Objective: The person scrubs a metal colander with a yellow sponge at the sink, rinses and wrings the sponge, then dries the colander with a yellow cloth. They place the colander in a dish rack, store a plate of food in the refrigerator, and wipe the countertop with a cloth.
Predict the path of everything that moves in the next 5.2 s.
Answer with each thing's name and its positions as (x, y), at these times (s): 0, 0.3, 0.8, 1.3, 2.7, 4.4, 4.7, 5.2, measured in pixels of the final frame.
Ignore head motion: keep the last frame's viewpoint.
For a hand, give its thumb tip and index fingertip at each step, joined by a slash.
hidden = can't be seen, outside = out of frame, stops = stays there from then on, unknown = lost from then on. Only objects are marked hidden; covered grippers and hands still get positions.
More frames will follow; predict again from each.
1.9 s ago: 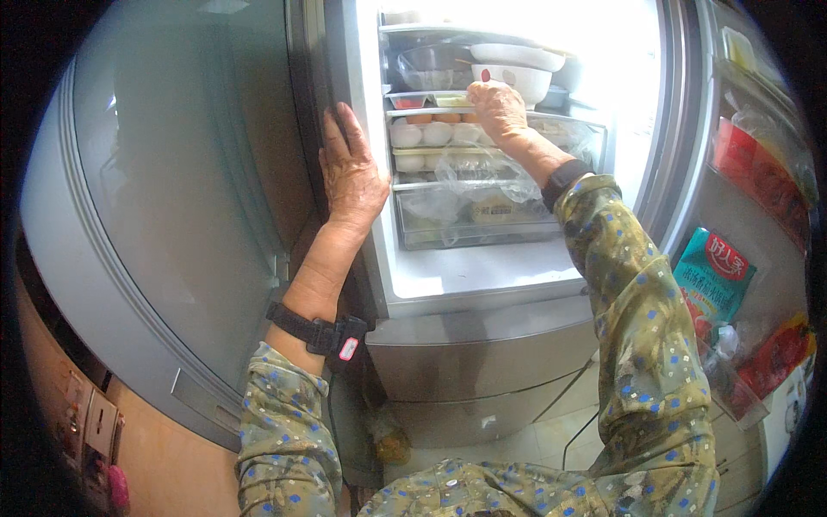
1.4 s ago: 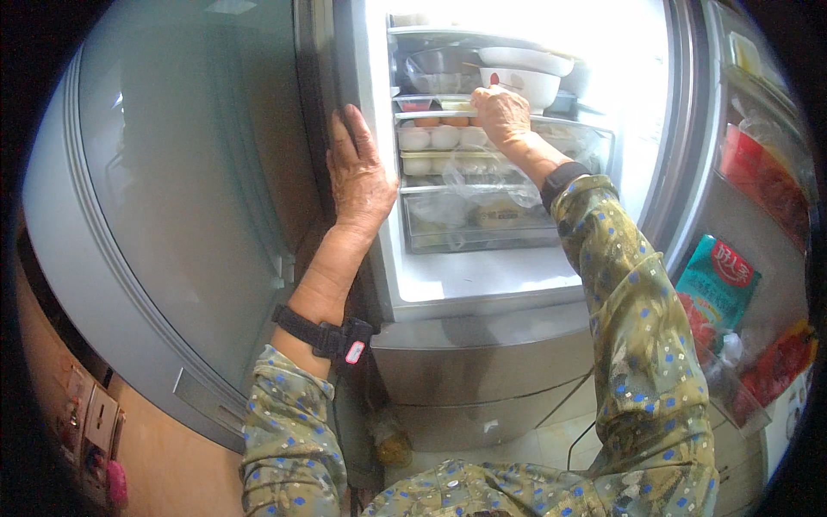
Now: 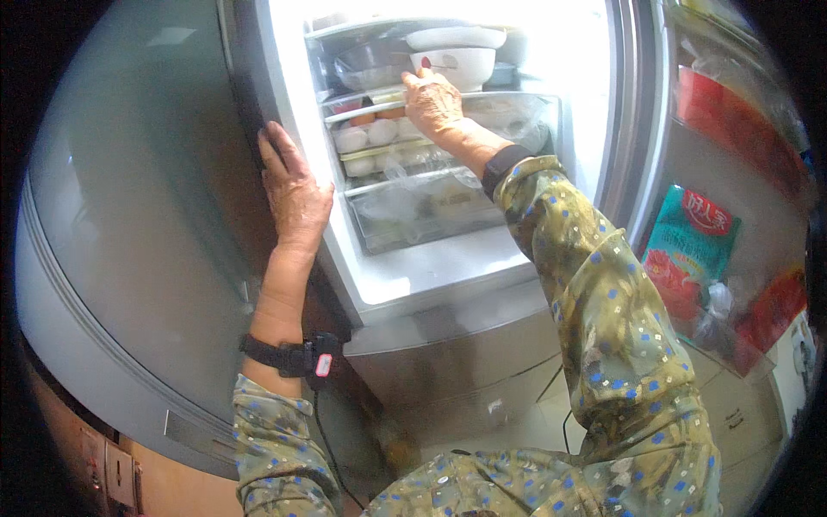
silver refrigerator door with shelves: (737, 187) (737, 187) (737, 187) (737, 187) (737, 187) (713, 229) (700, 201) (654, 159)
left hand: (317, 168)/(270, 123) (315, 171)/(269, 127) (316, 173)/(265, 134) (379, 222)/(375, 178) (622, 308)/(634, 261) (578, 336)/(573, 299) (612, 315)/(603, 275) (583, 313)/(571, 278)
right hand: (408, 95)/(407, 80) (386, 195)/(388, 170) (522, 362)/(512, 357) (605, 369)/(596, 367) (642, 311)/(635, 314) (616, 282)/(611, 273) (632, 285)/(620, 282) (642, 294)/(632, 291)

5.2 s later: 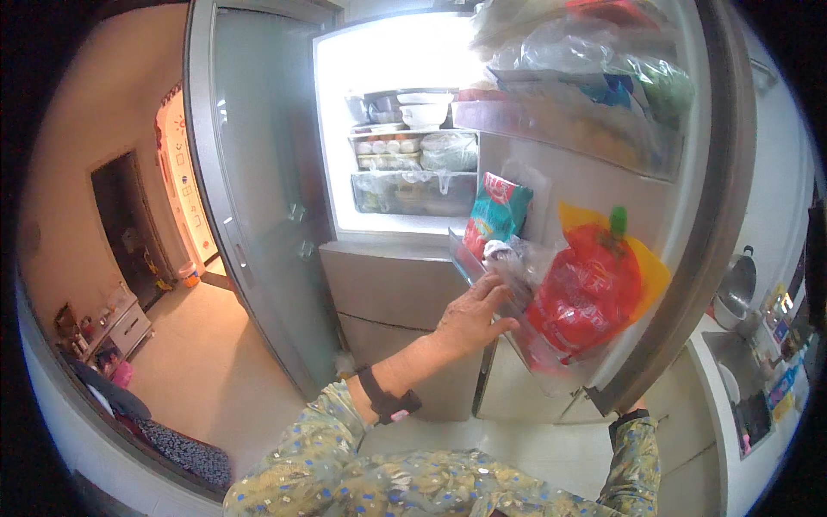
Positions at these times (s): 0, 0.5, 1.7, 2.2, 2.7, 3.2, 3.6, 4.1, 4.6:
silver refrigerator door with shelves: (588, 187) (519, 223) (395, 204) (399, 183) (411, 208) (417, 229) stops
bowl covered with yellow cloth: hidden (623, 343) (547, 332) (534, 335) (522, 332) (520, 339) (520, 339) (519, 339) (512, 344)
left hand: (511, 325)/(504, 291) (393, 293)/(402, 268) (383, 286)/(363, 251) (391, 269)/(350, 240) (377, 282)/(352, 251) (470, 378)/(470, 365) (493, 400)/(490, 388) (495, 374)/(490, 376) (484, 361)/(489, 374)
right hand: (622, 356)/(614, 353) (601, 355)/(594, 353) (562, 356)/(560, 355) (538, 354)/(536, 354) (520, 349)/(519, 352) (608, 414)/(603, 418) (646, 401)/(654, 396) (641, 368)/(654, 358) (645, 360)/(650, 355)

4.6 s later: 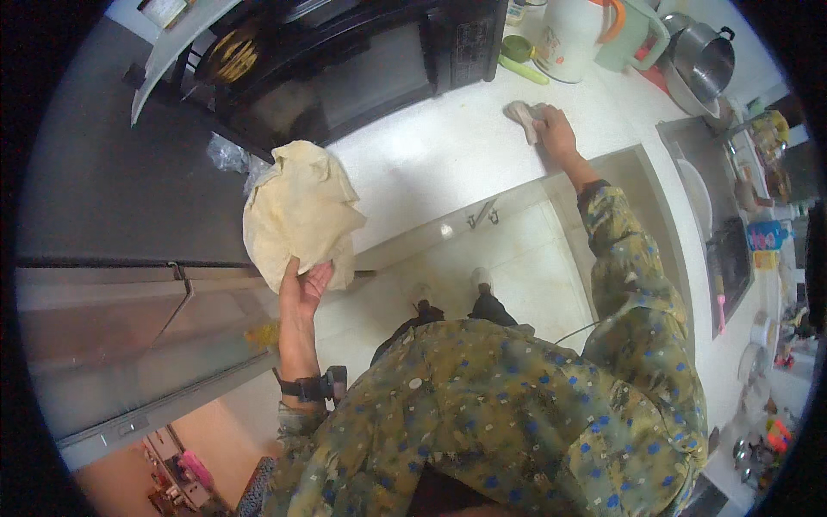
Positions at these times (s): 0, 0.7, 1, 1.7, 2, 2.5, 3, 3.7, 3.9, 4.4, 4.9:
bowl covered with yellow cloth: (302, 216) (299, 216) (300, 215) (301, 214) (302, 215) (301, 215) (314, 241) (286, 356) (288, 367) (278, 360) (287, 368)
small gray rag: (525, 118) (466, 95) (425, 146) (540, 117) (435, 195) (630, 130) (450, 113) (457, 114) (452, 116) (324, 244) (379, 135)
left hand: (291, 255)/(311, 254) (295, 261)/(301, 256) (299, 259)/(306, 253) (302, 259)/(305, 249) (300, 258)/(305, 249) (301, 260)/(305, 251) (314, 301)/(311, 287) (315, 405)/(307, 392) (318, 413)/(310, 400) (310, 406)/(299, 393) (322, 414)/(316, 402)
right hand: (533, 120)/(540, 109) (474, 106)/(469, 91) (443, 151)/(426, 142) (549, 130)/(548, 117) (458, 197)/(447, 182) (630, 135)/(634, 133) (465, 118)/(467, 111) (465, 130)/(461, 107) (457, 129)/(458, 109) (350, 234)/(343, 227) (389, 140)/(388, 130)

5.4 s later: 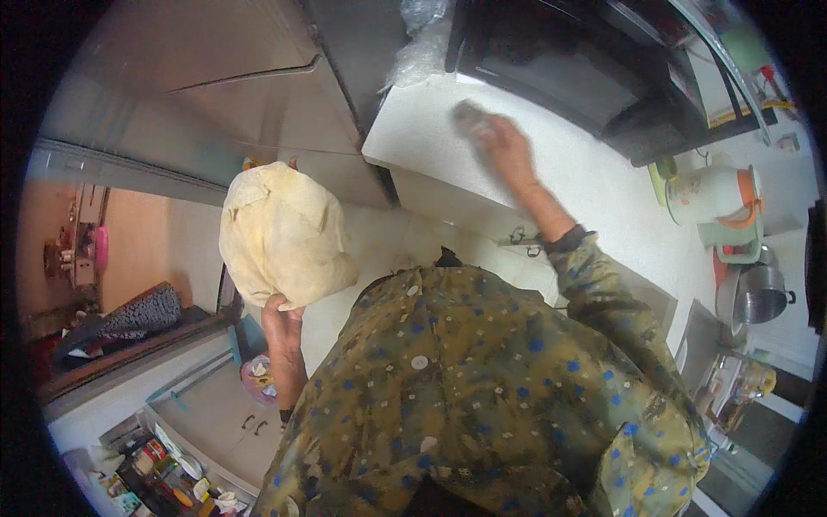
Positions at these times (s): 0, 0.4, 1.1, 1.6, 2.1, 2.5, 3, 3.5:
bowl covered with yellow cloth: (284, 235) (285, 241) (290, 242) (298, 235) (298, 235) (299, 230) (302, 232) (306, 231)
small gray rag: (470, 120) (458, 112) (440, 83) (407, 103) (377, 126) (396, 161) (383, 154) (392, 115)
right hand: (481, 134)/(482, 120) (467, 123)/(468, 111) (439, 92)/(443, 81) (421, 113)/(415, 100) (401, 142)/(378, 131) (417, 161)/(408, 151) (402, 161)/(397, 149) (393, 139)/(389, 125)

